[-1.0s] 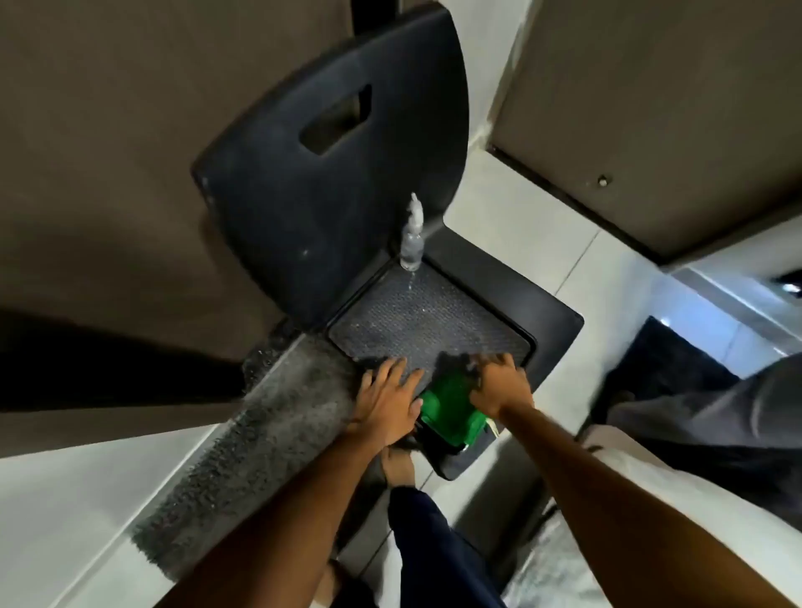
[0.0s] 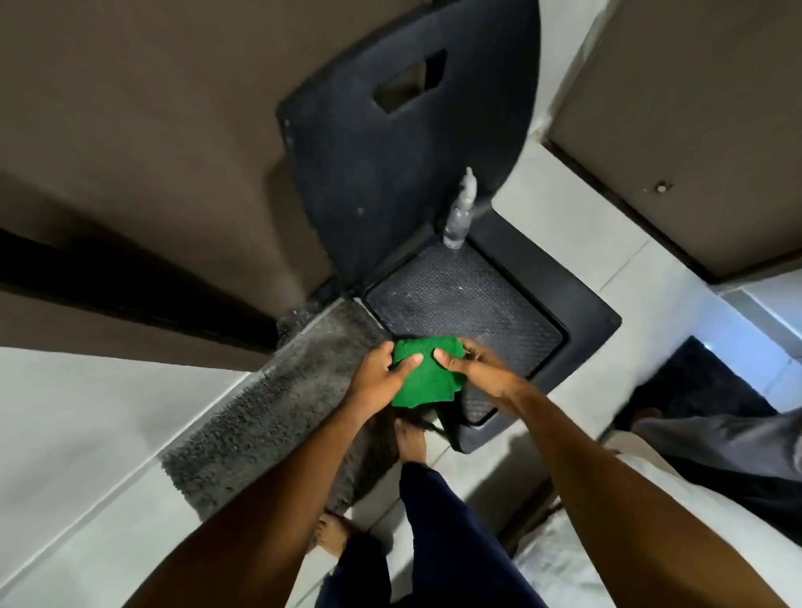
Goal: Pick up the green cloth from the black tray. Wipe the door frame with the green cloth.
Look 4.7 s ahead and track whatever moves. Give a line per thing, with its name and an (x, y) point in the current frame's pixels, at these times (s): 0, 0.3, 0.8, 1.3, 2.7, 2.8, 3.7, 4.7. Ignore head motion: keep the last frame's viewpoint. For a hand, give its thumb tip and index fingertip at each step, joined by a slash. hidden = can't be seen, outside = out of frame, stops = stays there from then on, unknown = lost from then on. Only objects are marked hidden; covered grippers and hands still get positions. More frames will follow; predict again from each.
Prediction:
green cloth: (427, 371) (278, 331) hidden hidden hidden hidden hidden hidden
left hand: (418, 360)/(406, 360) (254, 318)/(248, 314) unknown
right hand: (434, 357)/(432, 350) (286, 312)/(292, 307) unknown

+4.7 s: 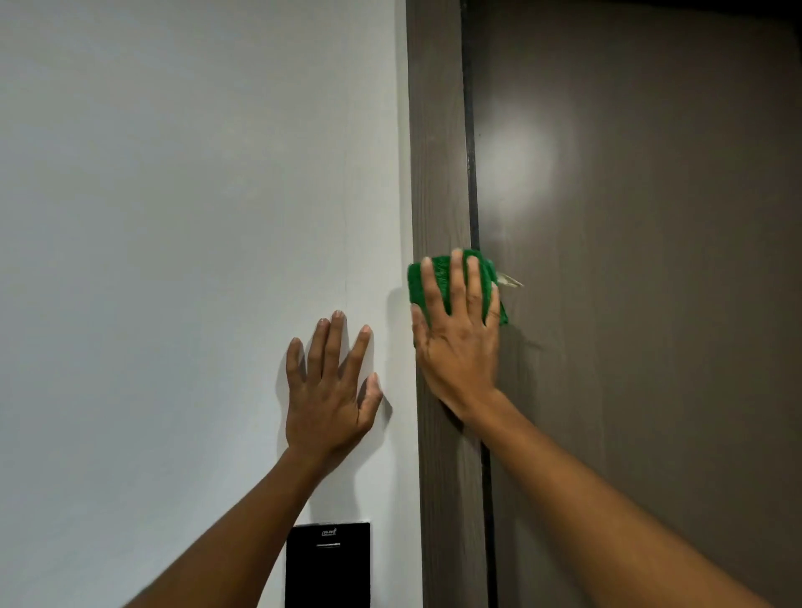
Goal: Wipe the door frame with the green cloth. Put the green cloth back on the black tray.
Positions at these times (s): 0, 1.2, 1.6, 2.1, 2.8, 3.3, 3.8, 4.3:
green cloth: (456, 292) (441, 173) (446, 253) (455, 407) (463, 554) outside outside hidden
left hand: (370, 377)/(357, 327) (363, 257)/(347, 215) (375, 375)/(365, 328) (382, 466)/(376, 414) (422, 552)/(405, 521) outside outside unknown
right hand: (420, 308)/(436, 263) (405, 192)/(411, 144) (410, 271)/(423, 227) (420, 429)/(439, 385) (458, 538)/(504, 488) outside outside unknown

